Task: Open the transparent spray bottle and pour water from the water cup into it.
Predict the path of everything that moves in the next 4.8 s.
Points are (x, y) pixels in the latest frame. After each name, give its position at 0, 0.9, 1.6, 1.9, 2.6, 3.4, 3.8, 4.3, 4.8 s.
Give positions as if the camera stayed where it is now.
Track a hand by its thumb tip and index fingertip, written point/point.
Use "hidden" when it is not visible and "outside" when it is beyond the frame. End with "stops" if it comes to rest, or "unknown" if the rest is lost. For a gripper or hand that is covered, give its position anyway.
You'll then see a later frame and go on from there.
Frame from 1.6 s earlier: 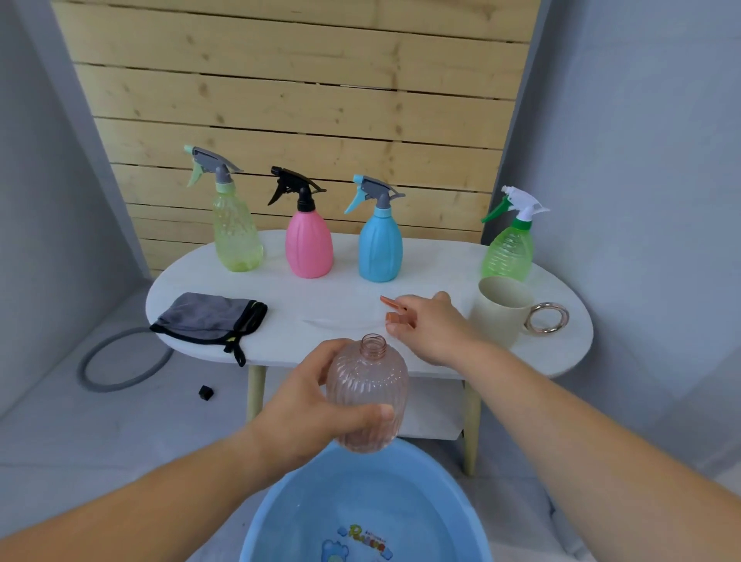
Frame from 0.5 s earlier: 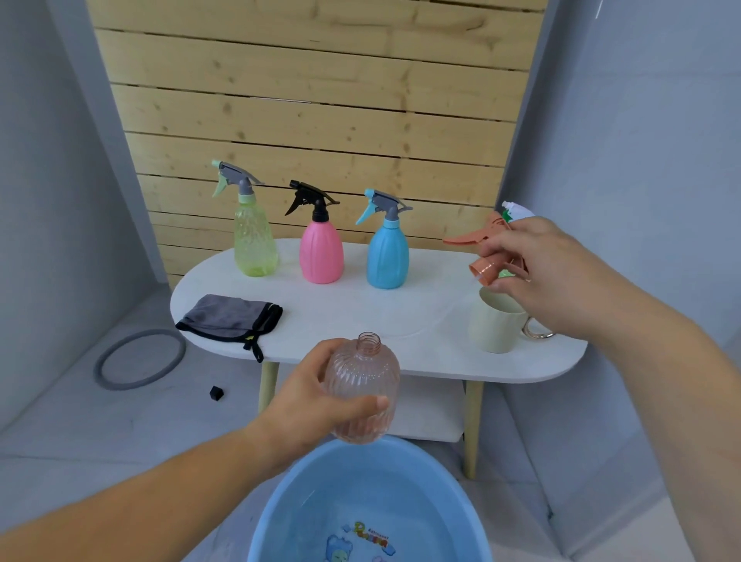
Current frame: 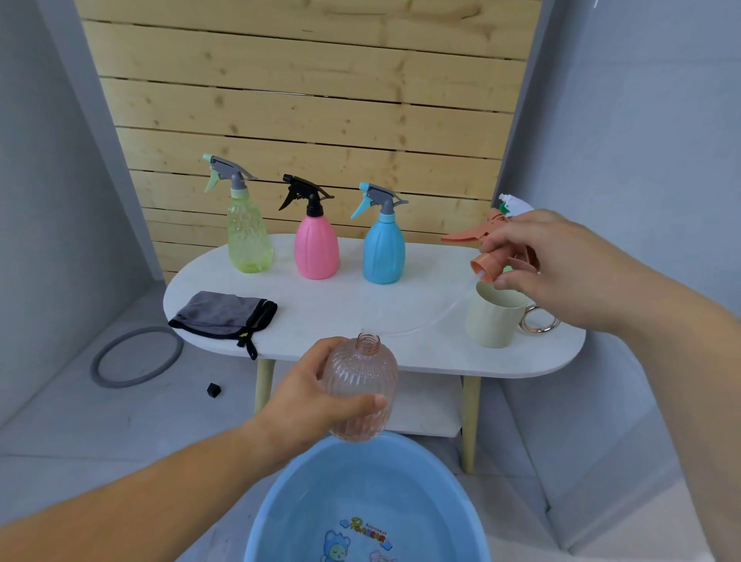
transparent ribbed spray bottle: (360, 388) (377, 395) (376, 399) (385, 403) stops
orange spray head: (498, 241) (398, 281) (380, 312) (388, 308) (385, 308) (390, 313) (387, 310) (395, 311) (397, 313)
left hand: (379, 405)/(361, 349) (398, 411)/(378, 352) (397, 413)/(379, 352) (403, 416)/(390, 359) (402, 410)/(384, 354) (406, 415)/(389, 360) (407, 410)/(388, 357) stops
right hand: (496, 277)/(479, 264) (408, 315)/(379, 294) (391, 340)/(364, 265) (376, 340)/(362, 306) (384, 338)/(359, 278) (373, 352)/(366, 274) (376, 341)/(364, 274) (372, 341)/(371, 273) (378, 349)/(376, 281)

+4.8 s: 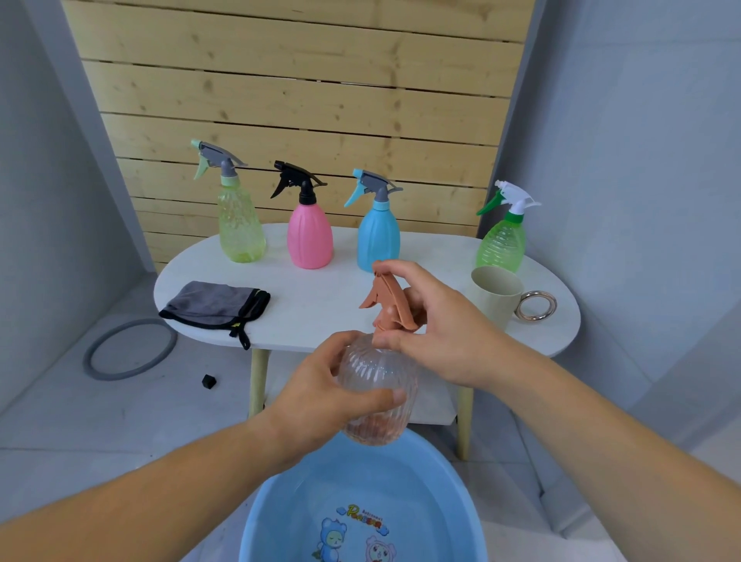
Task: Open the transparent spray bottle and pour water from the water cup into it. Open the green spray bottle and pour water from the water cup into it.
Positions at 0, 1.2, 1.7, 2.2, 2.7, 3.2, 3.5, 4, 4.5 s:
transparent ribbed spray bottle: (379, 390) (407, 306) (440, 242) stops
orange spray head: (390, 300) (415, 226) (440, 191) (447, 199) stops
green ribbed spray bottle: (501, 247) (501, 247) (501, 247) (501, 247) (501, 247) (501, 247) (517, 225) (460, 261) (369, 406)
white and green spray head: (513, 198) (513, 198) (513, 198) (513, 198) (513, 198) (513, 198) (526, 186) (501, 184) (440, 296)
left hand: (401, 397)/(380, 344) (416, 339)/(400, 273) (452, 266)/(427, 229) (458, 268)/(427, 235) (461, 262)/(424, 235) (448, 249)/(438, 256) (451, 251)/(448, 251) (474, 322)/(445, 227) (374, 402)/(393, 364)
right hand: (371, 337)/(369, 267) (426, 232)/(413, 239) (450, 190)/(437, 190) (463, 215)/(462, 197) (456, 219)/(461, 194) (515, 202)/(529, 178) (526, 197)/(528, 190) (486, 200)/(490, 199) (409, 331)/(414, 305)

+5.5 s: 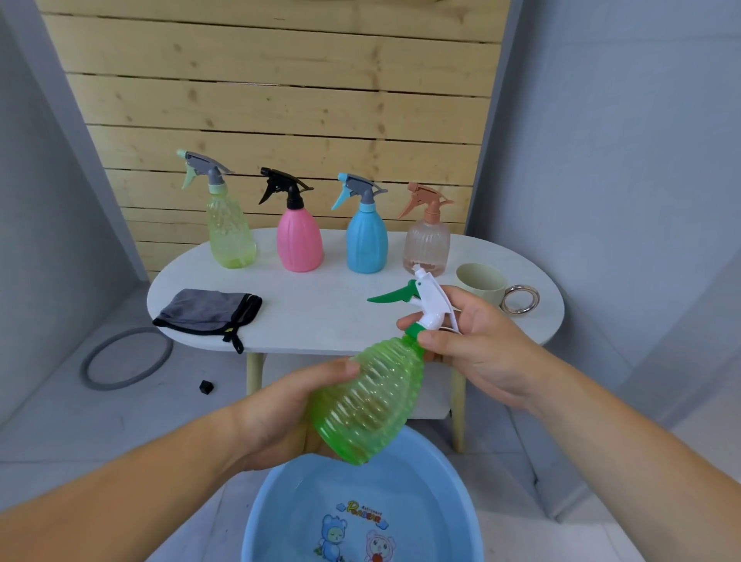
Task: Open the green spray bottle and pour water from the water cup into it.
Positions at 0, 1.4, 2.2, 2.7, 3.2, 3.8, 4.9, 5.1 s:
green ribbed spray bottle: (368, 399) (317, 389) (383, 390) (401, 403) (360, 446) (338, 450) (331, 440) (327, 435)
white and green spray head: (428, 301) (397, 299) (394, 308) stops
cream cup with ring handle: (479, 286) (479, 286) (479, 286) (468, 302) (405, 435) (391, 510) (387, 512) (380, 497)
left hand: (375, 381)/(392, 376) (330, 403)/(329, 371) (385, 409)/(378, 373) (402, 421)/(386, 380) (367, 459)/(363, 399) (356, 478)/(337, 425) (345, 464)/(332, 416) (340, 460)/(328, 408)
right hand: (415, 338)/(410, 296) (374, 307)/(407, 293) (524, 294)/(528, 272) (514, 305)/(507, 313) (445, 426)/(438, 439) (408, 502)/(409, 519) (404, 497)/(404, 514) (398, 495)/(400, 514)

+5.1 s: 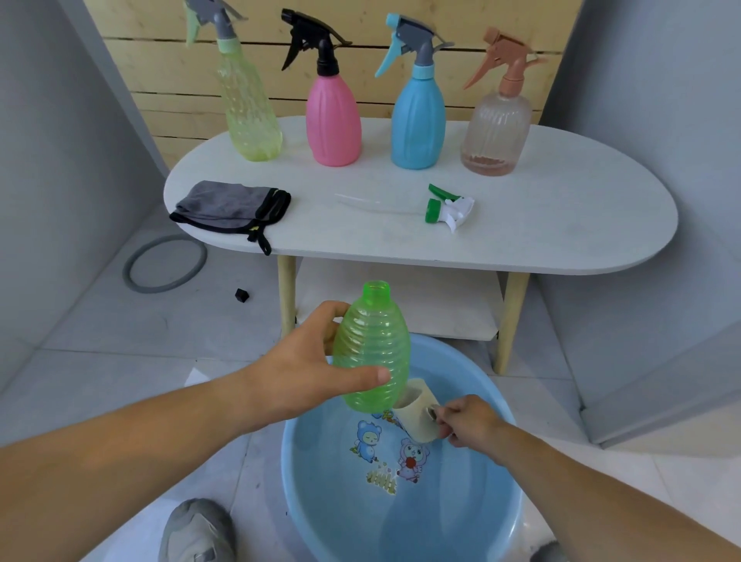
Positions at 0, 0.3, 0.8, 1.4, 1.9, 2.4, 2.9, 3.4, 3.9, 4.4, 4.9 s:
green ribbed spray bottle: (372, 350) (350, 313) (345, 300) (390, 325) (391, 330) (390, 335) (393, 339) stops
cream cup with ring handle: (418, 411) (401, 371) (465, 264) (483, 209) (477, 208) (481, 205) (486, 201) (488, 196) (491, 188) (482, 181) (454, 188)
left hand: (386, 378)/(370, 320) (368, 345)/(357, 279) (363, 341)/(356, 264) (406, 363)/(401, 287) (406, 367)/(403, 286) (406, 375)/(400, 293) (412, 384)/(402, 301) (408, 382)/(401, 302) (404, 378)/(401, 305) (407, 380)/(399, 300) (407, 380)/(399, 298)
right hand: (437, 412)/(440, 429) (443, 382)/(440, 402) (558, 280)/(550, 312) (600, 227)/(581, 259) (589, 235)/(580, 270) (586, 234)/(579, 259) (587, 237)/(580, 255) (585, 236)/(584, 251) (606, 235)/(571, 241) (594, 245)/(573, 247) (559, 265)/(552, 268)

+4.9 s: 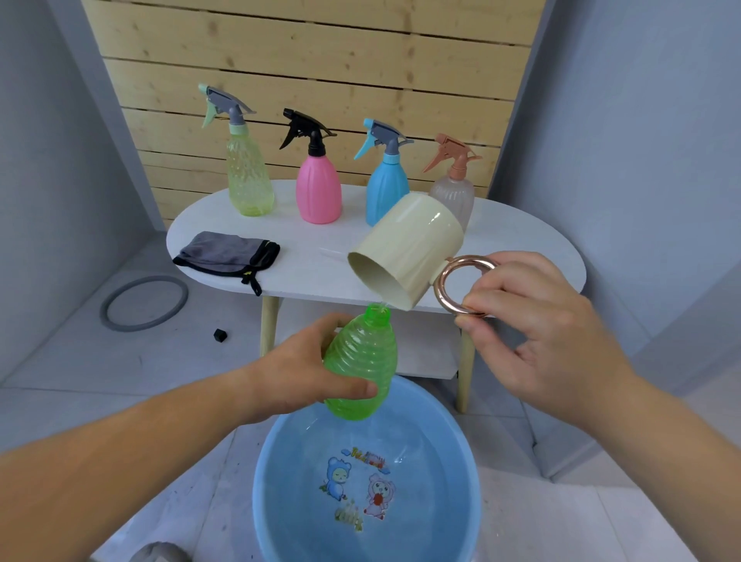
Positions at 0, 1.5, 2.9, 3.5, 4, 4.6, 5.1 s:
green ribbed spray bottle: (360, 365) (348, 395) (321, 363) (345, 355) (359, 355) stops
cream cup with ring handle: (406, 250) (393, 462) (376, 394) (422, 285) (414, 273) (417, 272) (419, 269)
left hand: (371, 395)/(367, 332) (358, 428)/(356, 370) (337, 394)/(333, 336) (365, 386)/(358, 325) (377, 381)/(371, 323) stops
right hand: (470, 305)/(470, 307) (412, 455)/(409, 466) (407, 399)/(407, 422) (492, 305)/(485, 336) (483, 296)/(468, 317) (489, 300)/(466, 313) (481, 300)/(469, 313)

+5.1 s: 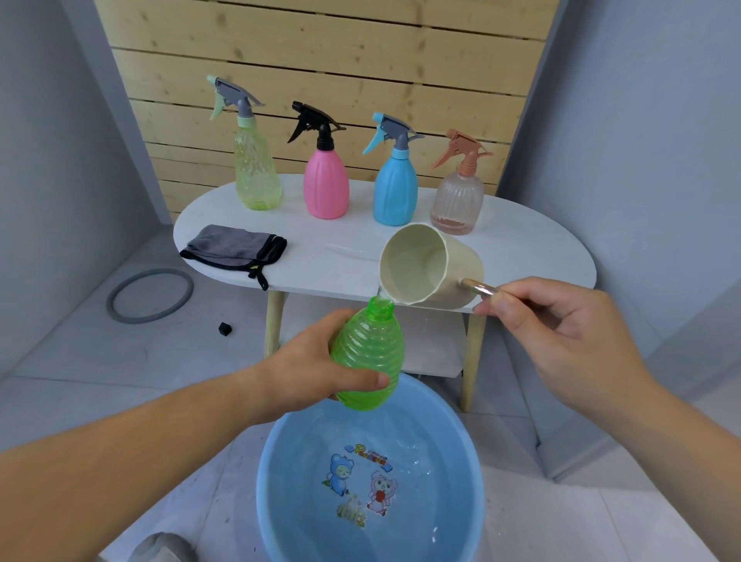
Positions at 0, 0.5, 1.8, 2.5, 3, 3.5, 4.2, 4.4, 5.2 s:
green ribbed spray bottle: (367, 356) (367, 356) (369, 361) (369, 363) (369, 365) (368, 365) (360, 378) (359, 378) (350, 373)
cream cup with ring handle: (431, 267) (434, 263) (437, 258) (436, 255) (430, 253) (416, 257) (397, 448) (401, 453) (398, 444)
left hand: (388, 384)/(380, 324) (387, 386)/(380, 326) (389, 388)/(380, 330) (389, 391)/(381, 332) (389, 393)/(381, 333) (387, 391)/(379, 330) (378, 409)/(370, 351) (378, 407)/(372, 351) (364, 403)/(359, 350)
right hand: (494, 299)/(481, 312) (492, 296)/(481, 307) (496, 300)/(485, 304) (496, 304)/(486, 309) (489, 310)/(481, 311) (468, 316)/(465, 319) (418, 439)/(419, 451) (415, 446)/(414, 460) (412, 438)/(410, 453)

